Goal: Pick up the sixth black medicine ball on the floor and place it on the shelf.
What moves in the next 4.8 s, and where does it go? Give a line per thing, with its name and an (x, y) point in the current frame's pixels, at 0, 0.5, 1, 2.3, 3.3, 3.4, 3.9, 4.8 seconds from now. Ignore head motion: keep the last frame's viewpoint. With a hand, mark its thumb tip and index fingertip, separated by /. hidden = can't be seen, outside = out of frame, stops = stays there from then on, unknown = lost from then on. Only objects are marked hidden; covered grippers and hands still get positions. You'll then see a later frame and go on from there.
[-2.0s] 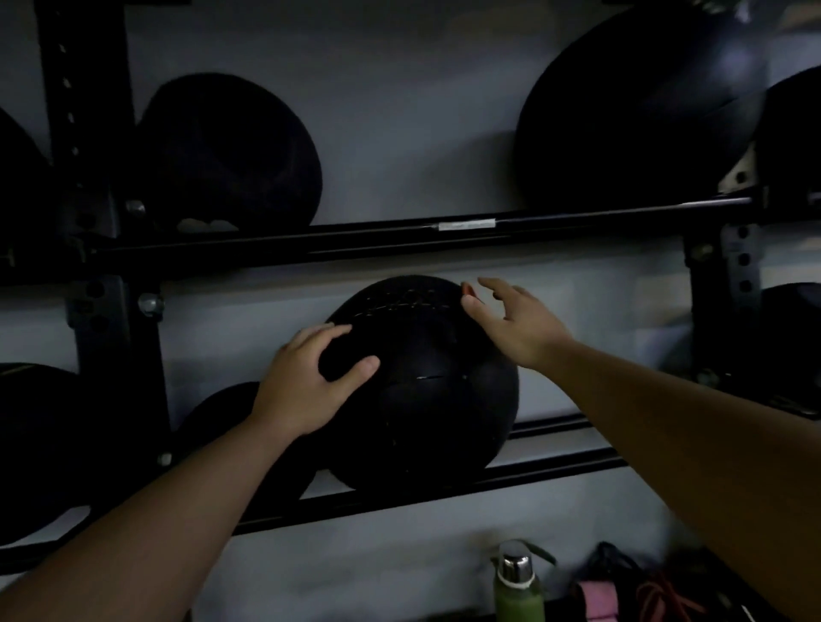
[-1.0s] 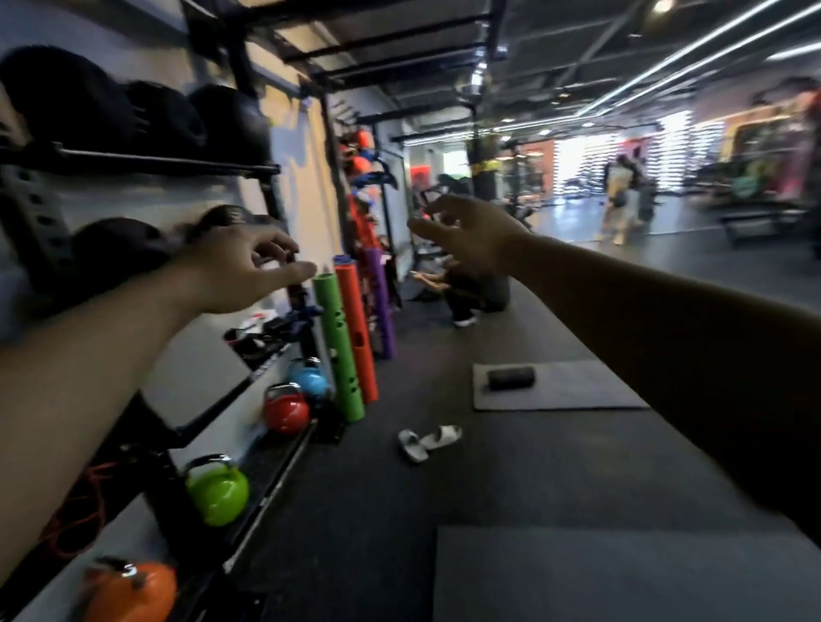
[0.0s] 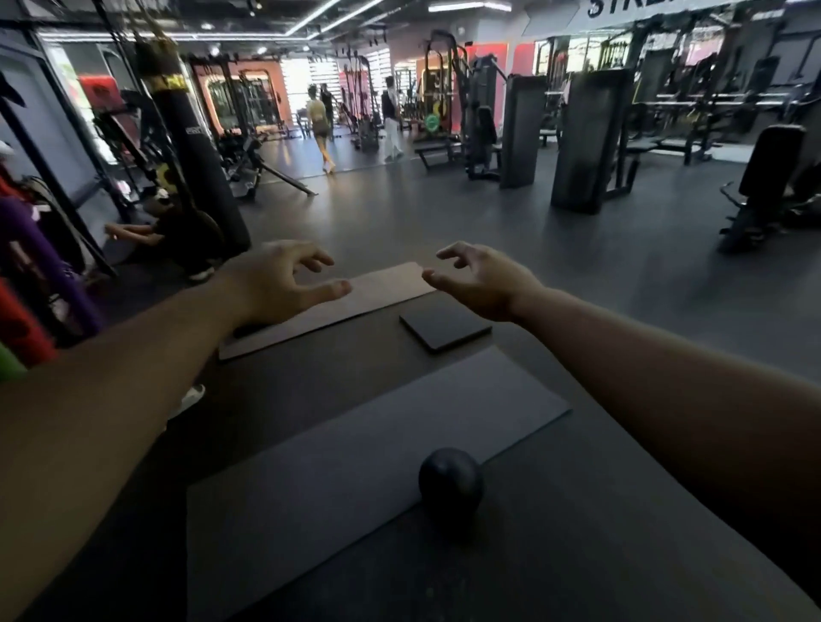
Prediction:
small plain black medicine ball: (452, 483) (452, 483) (452, 483) (451, 479) (277, 229) (247, 201) outside hidden
left hand: (359, 283)/(345, 264) (476, 325)/(452, 321) (453, 344)/(439, 353) (427, 448)/(422, 468) (240, 211)/(219, 218) (191, 172)/(163, 183) outside unknown
right hand: (430, 271)/(444, 258) (504, 332)/(510, 332) (459, 356)/(469, 358) (440, 443)/(447, 447) (276, 201)/(257, 198) (233, 168)/(211, 162) outside unknown

